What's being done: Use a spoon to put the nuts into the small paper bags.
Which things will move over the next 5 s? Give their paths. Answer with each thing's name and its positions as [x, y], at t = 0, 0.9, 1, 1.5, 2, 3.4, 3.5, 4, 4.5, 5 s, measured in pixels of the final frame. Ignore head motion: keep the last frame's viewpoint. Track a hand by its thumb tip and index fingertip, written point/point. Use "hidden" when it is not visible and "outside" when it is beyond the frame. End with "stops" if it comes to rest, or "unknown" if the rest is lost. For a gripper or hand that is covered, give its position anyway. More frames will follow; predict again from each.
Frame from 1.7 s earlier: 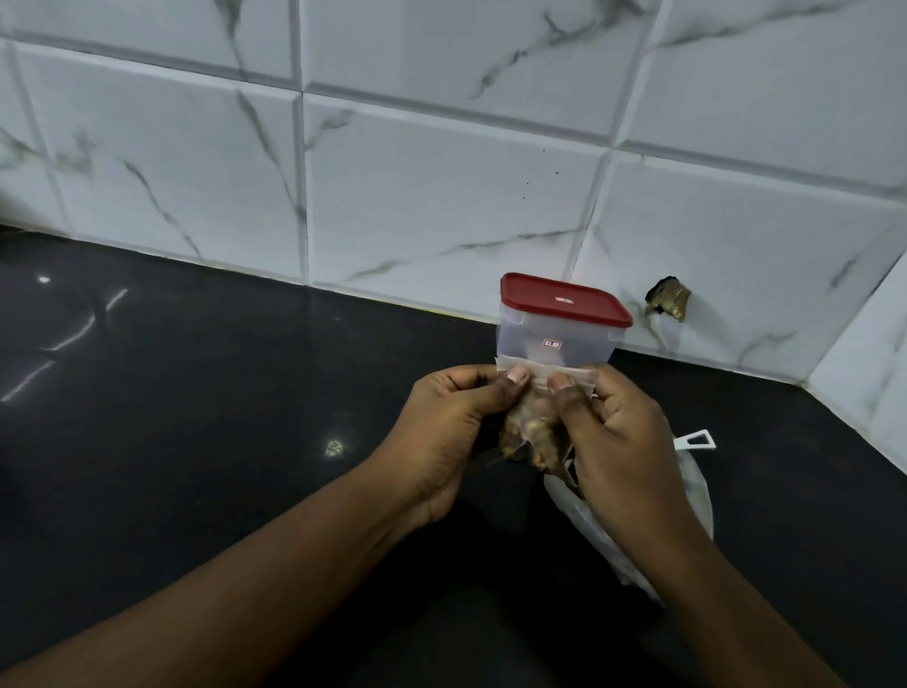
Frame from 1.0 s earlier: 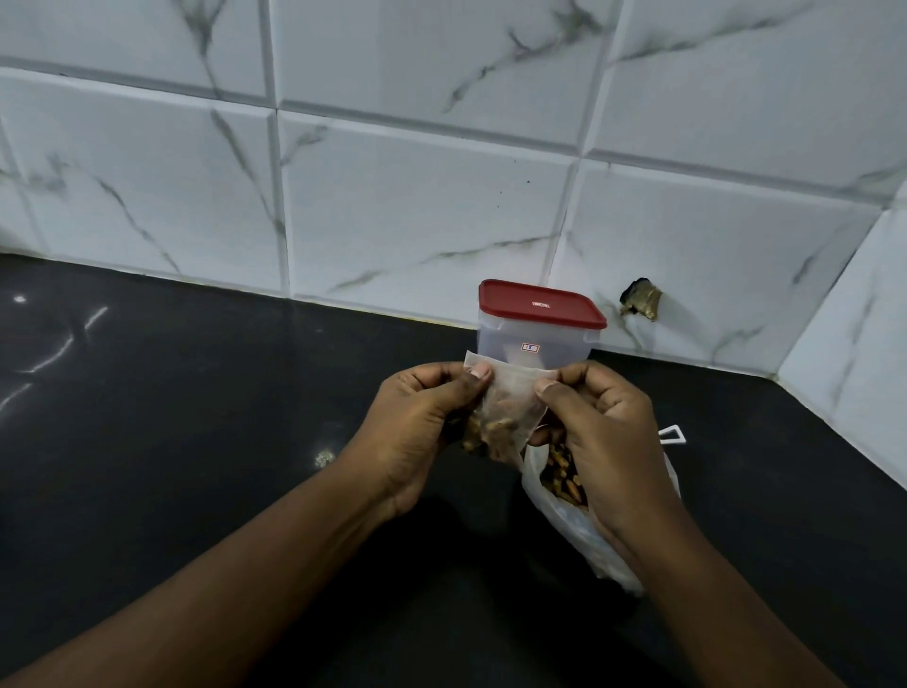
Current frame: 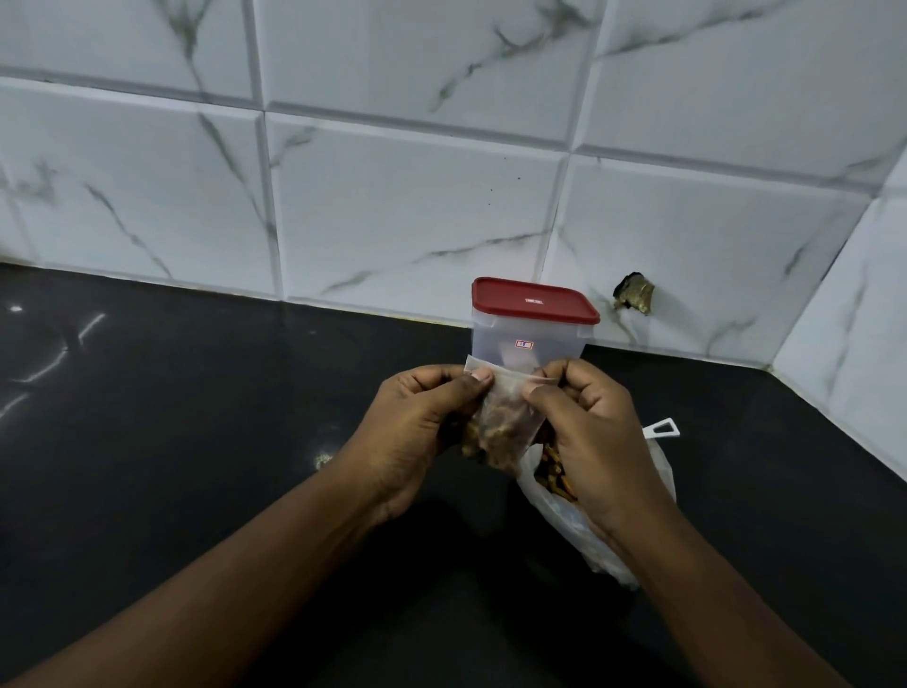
small translucent pouch: [502, 413] [507, 417] [506, 417] [510, 419] [507, 424] [505, 434] [498, 432] [491, 424] [492, 424] [495, 431]
left hand: [485, 379]/[496, 397] [469, 380]/[471, 393] [465, 380]/[469, 395] [463, 390]/[471, 400] [467, 387]/[477, 399] [486, 396]/[496, 410] [481, 394]/[492, 408] [477, 385]/[489, 399] [477, 386]/[488, 400] [484, 392]/[495, 403]
right hand: [529, 384]/[526, 400] [535, 386]/[532, 400] [534, 386]/[527, 399] [535, 388]/[528, 401] [524, 392]/[520, 397] [513, 399]/[510, 402] [521, 396]/[517, 396] [525, 392]/[521, 402] [528, 397]/[525, 400] [514, 399]/[510, 403]

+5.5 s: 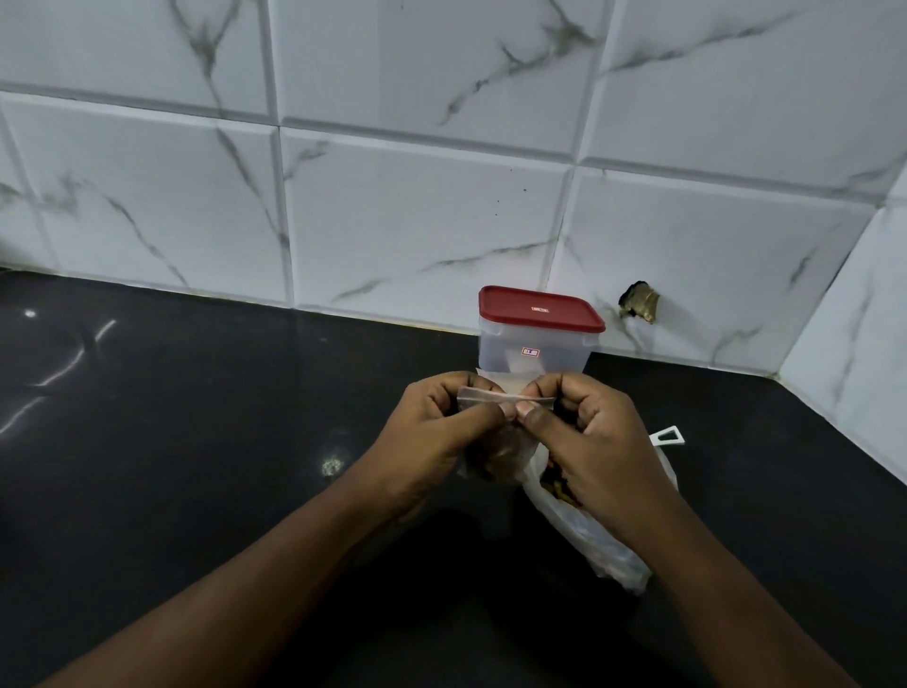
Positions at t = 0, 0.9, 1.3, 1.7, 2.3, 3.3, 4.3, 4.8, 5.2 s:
small translucent pouch: [502, 437] [505, 419] [504, 415] [501, 411] [390, 394] [390, 404] [381, 403] stops
small translucent pouch: hidden hidden hidden hidden [516, 391] [516, 391] [517, 391] [519, 390] [576, 358]
left hand: [502, 405]/[512, 412] [484, 386]/[486, 400] [475, 382]/[476, 393] [471, 375]/[472, 388] [374, 353]/[377, 353] [364, 380]/[370, 365] [495, 403]/[509, 375] [493, 388]/[506, 369] [540, 367]/[543, 343]
right hand: [522, 404]/[515, 409] [535, 391]/[533, 399] [542, 390]/[539, 399] [542, 386]/[543, 398] [596, 354]/[603, 416] [635, 344]/[628, 375] [594, 378]/[585, 375] [585, 386]/[575, 386] [561, 398]/[564, 360]

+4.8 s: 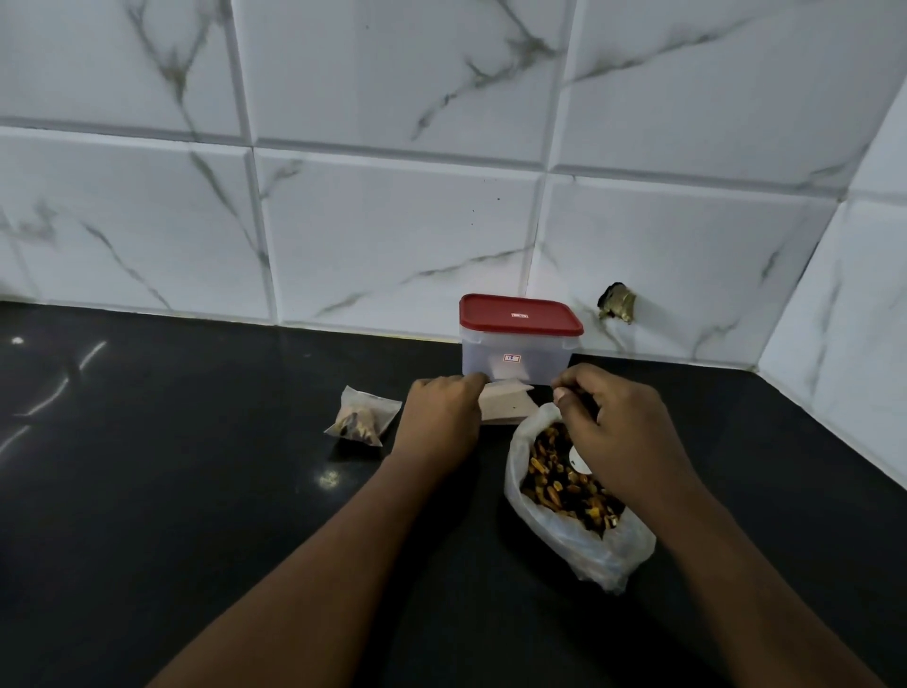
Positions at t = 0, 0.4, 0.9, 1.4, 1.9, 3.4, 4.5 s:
small translucent pouch: [500, 397] [549, 364] [521, 384] [533, 380] [527, 383] [536, 393] [523, 391]
left hand: [474, 396]/[486, 377] [515, 375]/[517, 351] [511, 375]/[476, 347] [517, 375]/[508, 363] [513, 378]/[509, 375] [534, 389]/[522, 359] [483, 386]/[463, 363]
right hand: [559, 391]/[551, 392] [536, 405]/[538, 367] [569, 386]/[552, 351] [567, 381]/[557, 400] [606, 353]/[569, 389] [545, 408]/[539, 399] [562, 387]/[554, 370]

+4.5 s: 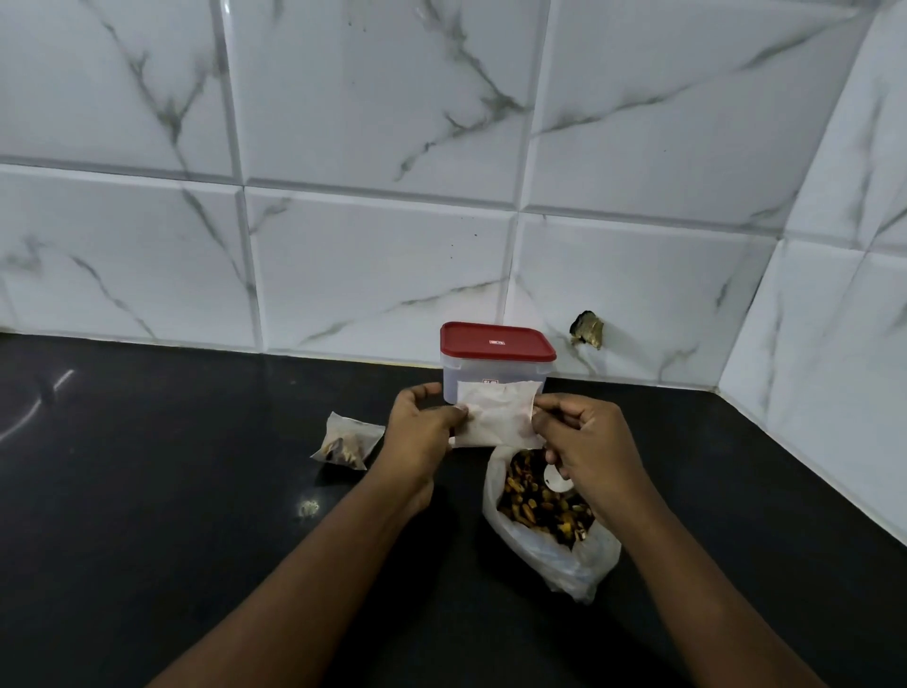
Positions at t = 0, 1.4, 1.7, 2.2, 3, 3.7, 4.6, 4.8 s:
small translucent pouch: [499, 414] [504, 442] [495, 440] [487, 429] [475, 429] stops
white plastic measuring spoon: [560, 478] [560, 478] [560, 478] [579, 468] [538, 445] [550, 463] [553, 453] [550, 461]
left hand: [462, 410]/[444, 388] [516, 457]/[519, 383] [504, 450]/[506, 407] [504, 432]/[488, 409] [492, 438]/[483, 421] stops
right hand: [534, 410]/[526, 395] [501, 424]/[492, 428] [501, 433]/[487, 414] [599, 469]/[597, 456] [557, 449]/[544, 442] [567, 454]/[557, 454] [575, 438]/[572, 441] [569, 441]/[565, 444]

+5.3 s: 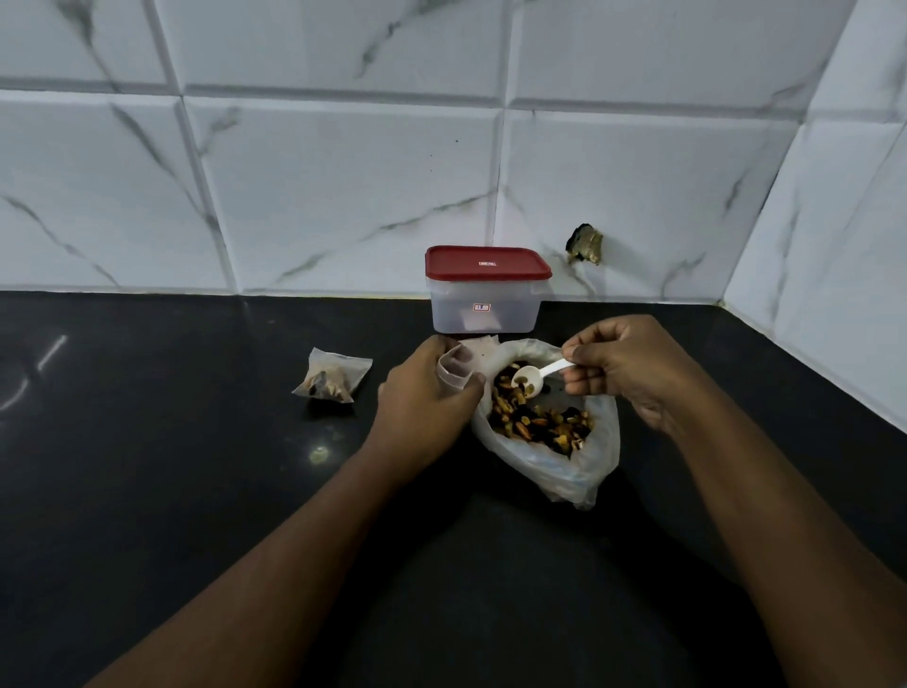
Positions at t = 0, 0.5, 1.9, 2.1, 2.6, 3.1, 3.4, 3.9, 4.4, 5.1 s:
white plastic measuring spoon: [541, 373] [510, 340] [541, 374] [544, 389] [544, 387] [554, 380] [548, 367] [486, 376] [556, 388] [541, 390]
left hand: [486, 370]/[472, 350] [497, 390]/[481, 357] [477, 383]/[469, 351] [480, 385]/[472, 354] [482, 386]/[475, 356] [487, 383]/[475, 354] [487, 380]/[476, 353] [486, 387]/[475, 364] stops
right hand: [569, 357]/[566, 359] [551, 334]/[542, 331] [582, 370]/[560, 372] [579, 383]/[560, 386] [577, 382]/[560, 386] [585, 368]/[569, 371] [583, 363]/[569, 359] [537, 381]/[513, 372] [578, 383]/[564, 387] [567, 382]/[551, 386]

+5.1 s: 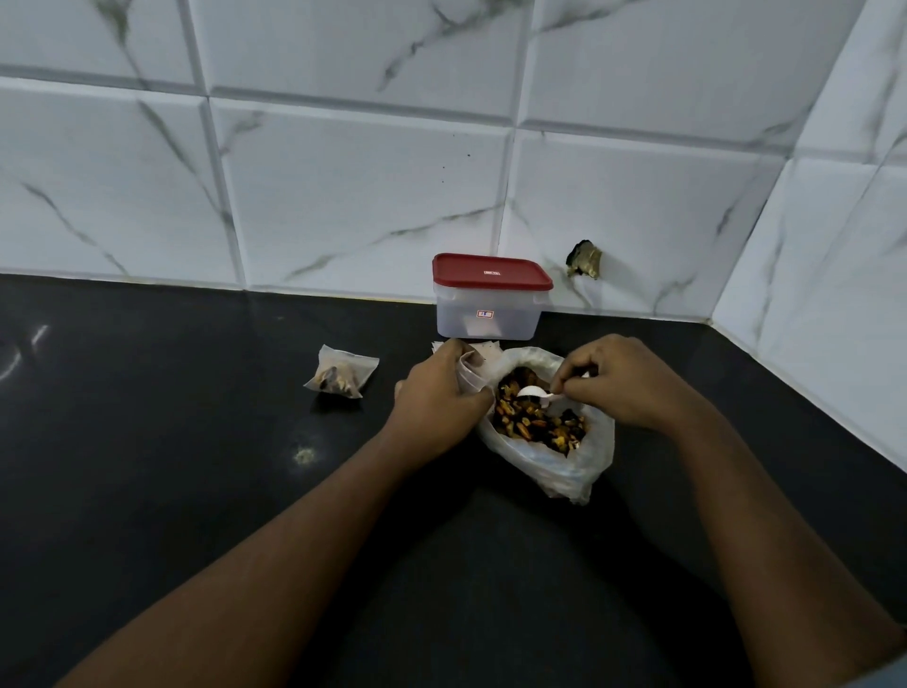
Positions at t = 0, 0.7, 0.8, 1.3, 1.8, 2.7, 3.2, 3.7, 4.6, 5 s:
white plastic measuring spoon: [543, 393] [554, 375] [556, 372] [486, 376] [527, 386] [561, 391] [551, 377] [496, 379] [551, 393] [547, 388]
right hand: [566, 388]/[551, 391] [581, 372]/[563, 373] [583, 369]/[567, 369] [529, 384]/[512, 377] [555, 393]/[533, 388] [571, 375]/[563, 385] [581, 371]/[563, 373] [534, 389]/[514, 378] [563, 376]/[555, 384] [572, 380]/[557, 383]

